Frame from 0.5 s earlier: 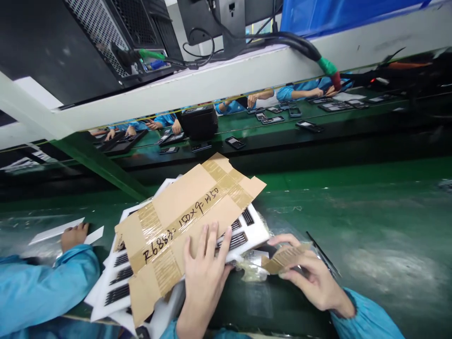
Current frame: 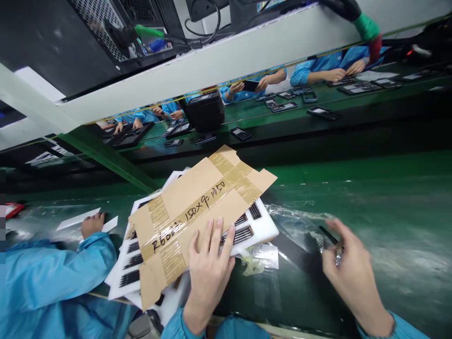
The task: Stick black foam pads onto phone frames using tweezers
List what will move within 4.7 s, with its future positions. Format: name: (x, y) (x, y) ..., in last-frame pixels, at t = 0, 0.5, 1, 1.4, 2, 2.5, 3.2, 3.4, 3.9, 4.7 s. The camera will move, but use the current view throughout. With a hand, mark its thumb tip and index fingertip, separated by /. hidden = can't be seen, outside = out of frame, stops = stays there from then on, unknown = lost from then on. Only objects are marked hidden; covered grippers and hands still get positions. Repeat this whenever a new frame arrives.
strip of brown packing tape: (313, 236) (330, 217) stops
crumpled clear tape: (252, 266) (252, 266) (270, 279) (282, 265) (254, 255) (266, 266) (261, 254) (256, 251) (241, 254) (257, 263)
left hand: (228, 248)/(232, 227) (234, 252)/(240, 236) (232, 249)/(243, 242) (230, 250)/(244, 241) (228, 247)/(245, 246) (241, 250)/(256, 252) (238, 250)/(244, 234) (225, 251)/(231, 240) (228, 249)/(232, 245) (236, 254)/(239, 242)
right hand: (330, 246)/(330, 222) (261, 292)/(245, 287) (287, 310)/(275, 310) (311, 294)/(302, 294) (249, 256)/(254, 260) (258, 265)/(255, 265) (262, 262)/(256, 263) (250, 266)/(253, 247) (246, 254)/(244, 263) (258, 267)/(259, 267)

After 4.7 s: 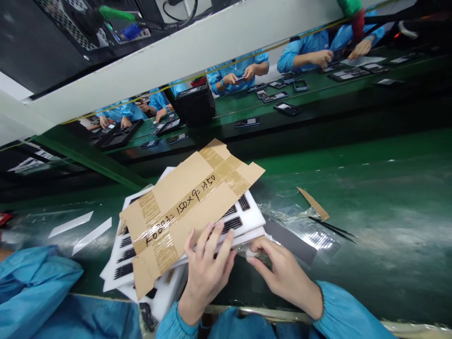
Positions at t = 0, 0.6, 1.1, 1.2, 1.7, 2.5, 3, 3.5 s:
crumpled clear tape: (250, 252) (258, 270) (258, 270) (258, 270) (258, 270) (258, 270) (244, 255) hidden
left hand: (230, 246)/(233, 234) (217, 239)/(218, 227) (217, 237)/(213, 224) (217, 238)/(212, 224) (223, 240)/(213, 224) (218, 233)/(214, 220) (218, 229)/(214, 215) (214, 229)/(212, 216)
right hand: (253, 256)/(254, 256) (234, 240)/(230, 244) (264, 221)/(263, 192) (248, 212)/(245, 187) (239, 223)/(234, 211) (256, 238)/(244, 222) (238, 238)/(237, 250) (248, 231)/(241, 232)

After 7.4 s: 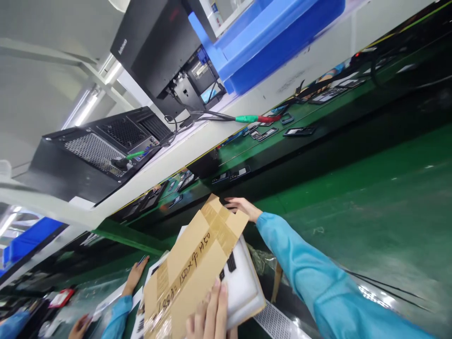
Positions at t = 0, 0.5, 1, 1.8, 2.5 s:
stack of white foam trays with black parts: (201, 292) (207, 298) (200, 293) (213, 288) (213, 288)
taped cardboard cover with handwriting: (191, 268) (197, 263) (161, 236) (170, 210) (172, 212)
left hand: (226, 301)/(219, 279) (199, 289)/(196, 268) (213, 304)/(208, 285) (182, 253)/(180, 245) (182, 260)/(181, 255)
right hand: (221, 200)/(218, 203) (204, 204)/(200, 193) (209, 203)/(209, 202) (211, 203)/(211, 201) (212, 205)/(214, 201)

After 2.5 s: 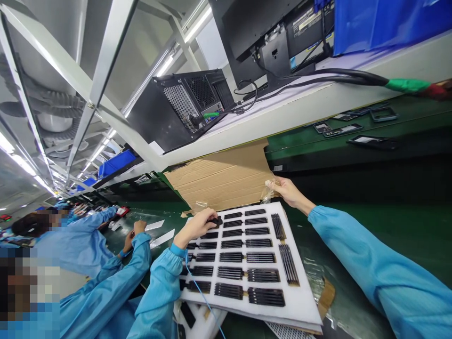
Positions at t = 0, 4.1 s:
taped cardboard cover with handwriting: (222, 179) (231, 203)
right hand: (265, 186)/(264, 184) (266, 197)/(270, 194)

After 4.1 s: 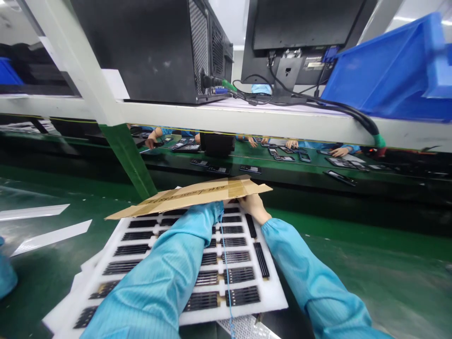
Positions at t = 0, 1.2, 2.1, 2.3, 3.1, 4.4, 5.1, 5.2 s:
taped cardboard cover with handwriting: (194, 197) (197, 182) (194, 163) (194, 161) (208, 192) stops
right hand: (236, 197)/(238, 194) (210, 198)/(212, 195) (171, 195)/(172, 191) (172, 196)/(175, 191) (163, 195)/(167, 196) (163, 199)/(166, 199) (165, 197)/(171, 196) (169, 194)/(175, 193)

